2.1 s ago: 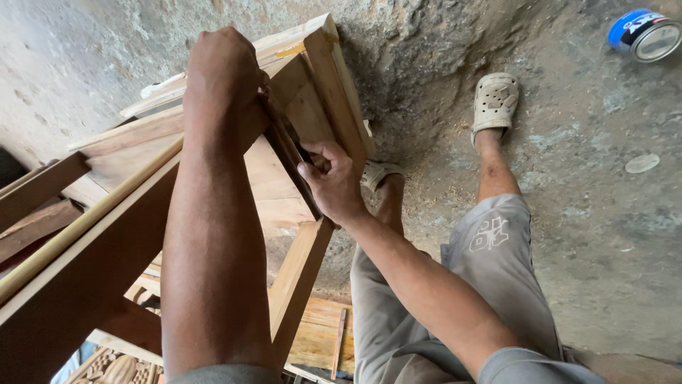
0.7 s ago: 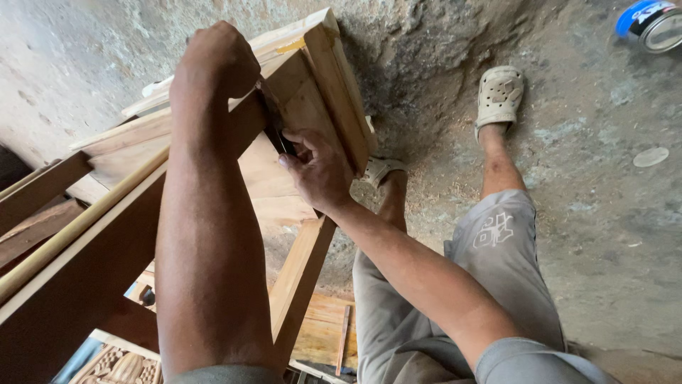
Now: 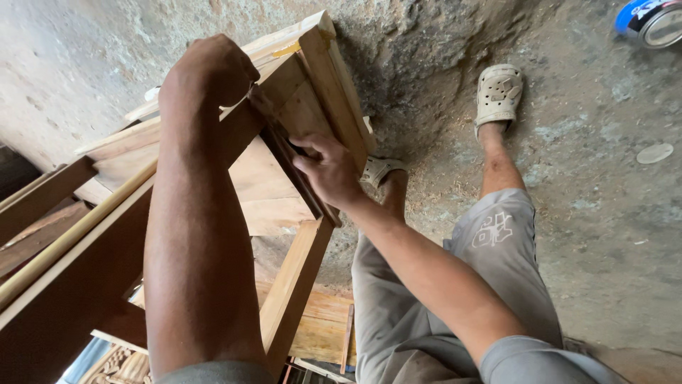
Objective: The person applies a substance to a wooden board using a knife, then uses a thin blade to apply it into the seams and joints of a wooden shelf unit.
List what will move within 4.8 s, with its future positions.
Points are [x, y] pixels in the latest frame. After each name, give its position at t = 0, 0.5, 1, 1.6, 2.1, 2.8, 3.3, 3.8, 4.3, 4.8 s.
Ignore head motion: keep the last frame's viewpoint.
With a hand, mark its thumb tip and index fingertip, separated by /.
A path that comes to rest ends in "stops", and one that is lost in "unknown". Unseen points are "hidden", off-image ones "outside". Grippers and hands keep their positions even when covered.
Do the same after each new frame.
thin dark-handled knife: [283, 137] [289, 141] [287, 145] [298, 132] [294, 149] [306, 137] [301, 144] [295, 142] [282, 148] [284, 142]
left hand: [237, 81]/[257, 72] [247, 72]/[253, 69] [260, 75]/[242, 68] [238, 79]/[239, 85] [235, 72]/[245, 78] [240, 73]/[248, 83] [244, 71]/[253, 80] [261, 84]/[251, 90] [272, 81]/[254, 87] [254, 79]/[251, 84]
right hand: [294, 159]/[292, 144] [302, 167]/[300, 147] [297, 173]/[296, 150] [308, 161]/[312, 132] [301, 170]/[299, 151] [317, 166]/[312, 138] [310, 169]/[302, 150] [298, 165]/[298, 136] [276, 173]/[280, 144] [289, 169]/[282, 144]

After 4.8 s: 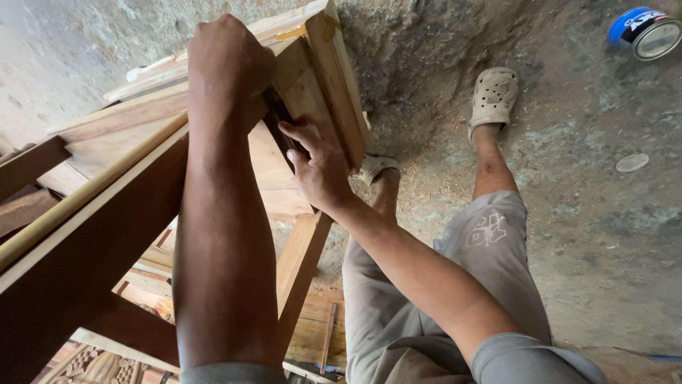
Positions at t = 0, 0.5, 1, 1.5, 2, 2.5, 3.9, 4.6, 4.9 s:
thin dark-handled knife: [283, 124] [320, 142] [303, 100] [313, 98] [315, 100] [316, 96] [328, 105] [305, 112] [304, 133]
left hand: [246, 55]/[243, 61] [258, 45]/[247, 55] [251, 53]/[258, 42] [247, 57]/[253, 50] [257, 65]/[259, 62] [256, 51]/[251, 40] [242, 76]/[248, 57] [245, 73]/[262, 63] [246, 67]/[260, 60]
right hand: [290, 152]/[282, 126] [326, 153]/[318, 142] [320, 120]/[317, 107] [329, 119]/[323, 107] [331, 118]/[323, 104] [334, 117]/[327, 104] [339, 118]/[334, 106] [325, 130]/[315, 120] [322, 151]/[312, 140]

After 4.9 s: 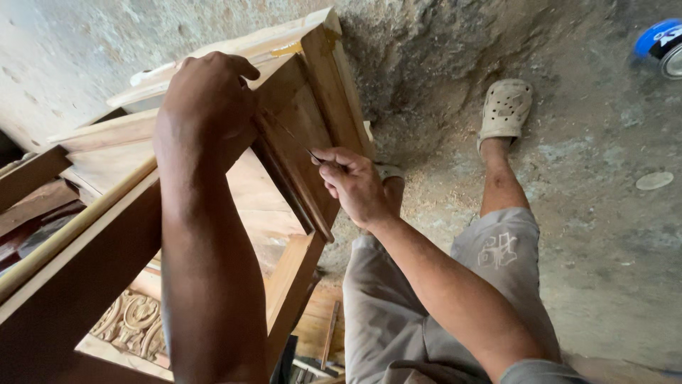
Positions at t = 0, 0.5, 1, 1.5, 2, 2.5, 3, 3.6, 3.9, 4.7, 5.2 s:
thin dark-handled knife: [305, 148] [296, 149] [314, 150] [311, 158] [327, 155] [326, 155] [316, 159] [282, 168] [291, 173] [283, 167] [325, 150]
left hand: [244, 88]/[257, 79] [236, 96]/[257, 85] [243, 92]/[256, 76] [269, 105]/[270, 97] [245, 104]/[259, 103] [246, 98]/[255, 95] [252, 99]/[249, 69] [239, 115]/[242, 104] [230, 97]/[239, 87] [235, 85]/[242, 90] [238, 84]/[244, 86]
right hand: [323, 166]/[313, 155] [312, 171]/[301, 160] [322, 172]/[322, 149] [320, 176]/[317, 161] [337, 175]/[333, 157] [338, 176]/[334, 158] [330, 179]/[324, 161] [292, 189]/[287, 168] [297, 192]/[293, 173] [288, 196]/[285, 179] [338, 184]/[334, 165]

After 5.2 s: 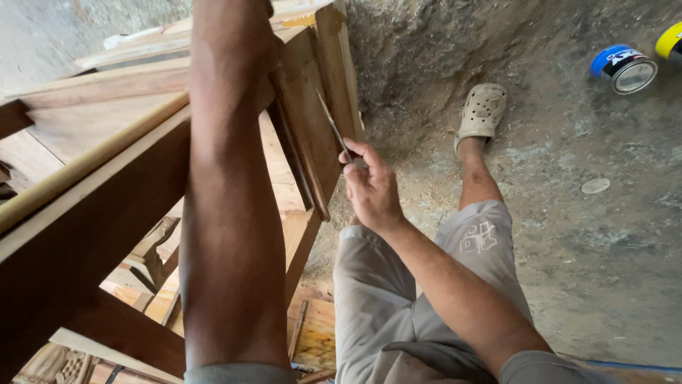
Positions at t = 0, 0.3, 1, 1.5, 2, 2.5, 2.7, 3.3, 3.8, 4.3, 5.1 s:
thin dark-handled knife: [336, 129] [361, 106] [359, 107] [360, 106] [354, 107] [354, 105] [350, 102] [344, 104] [330, 111] [329, 108] [321, 119]
left hand: [248, 51]/[254, 54] [253, 49]/[253, 47] [257, 56]/[246, 47] [249, 49]/[254, 38] [232, 32]/[242, 38] [246, 44]/[247, 43] [244, 39]/[245, 41] [255, 62]/[266, 32] [257, 69]/[270, 47] [256, 65]/[266, 48] [253, 59]/[257, 51]
right hand: [347, 166]/[344, 145] [375, 137]/[372, 116] [371, 137]/[367, 112] [373, 132]/[370, 111] [369, 136]/[365, 111] [370, 131]/[366, 109] [366, 131]/[361, 110] [361, 131]/[356, 111] [350, 138]/[343, 119] [345, 133]/[339, 112] [331, 141]/[325, 123]

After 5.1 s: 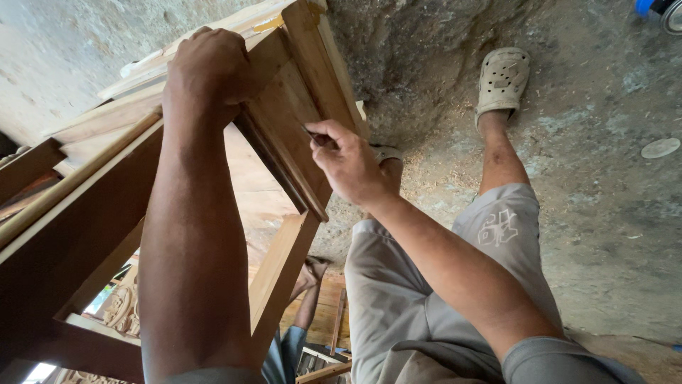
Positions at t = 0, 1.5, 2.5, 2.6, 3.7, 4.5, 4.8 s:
thin dark-handled knife: [306, 130] [303, 134] [299, 132] [298, 133] [309, 120] [289, 119] [289, 131]
left hand: [235, 81]/[239, 73] [263, 50]/[236, 82] [232, 46]/[226, 58] [232, 52]/[227, 57] [219, 85]/[216, 61] [377, 227]/[372, 225] [375, 263]/[375, 257]
right hand: [316, 150]/[310, 133] [320, 157]/[312, 136] [317, 156]/[309, 135] [316, 156]/[309, 135] [332, 148]/[323, 126] [310, 127]/[302, 119] [315, 142]/[306, 133]

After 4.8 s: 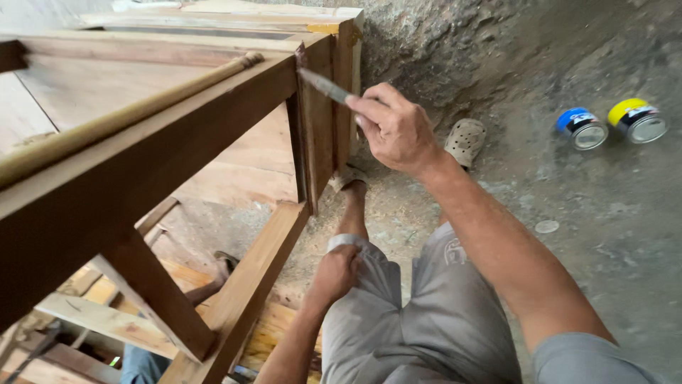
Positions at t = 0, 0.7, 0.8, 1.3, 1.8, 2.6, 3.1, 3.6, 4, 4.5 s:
thin dark-handled knife: [334, 92] [559, 241] [582, 276] [635, 334] outside outside outside hidden hidden outside
left hand: [358, 256]/[359, 250] [327, 287]/[328, 276] [323, 274]/[328, 259] [415, 197]/[403, 178] [639, 134]/[628, 104] outside outside outside unknown
right hand: [355, 111]/[349, 99] [561, 262]/[568, 249] [583, 298]/[583, 287] [632, 352]/[636, 333] outside outside outside unknown

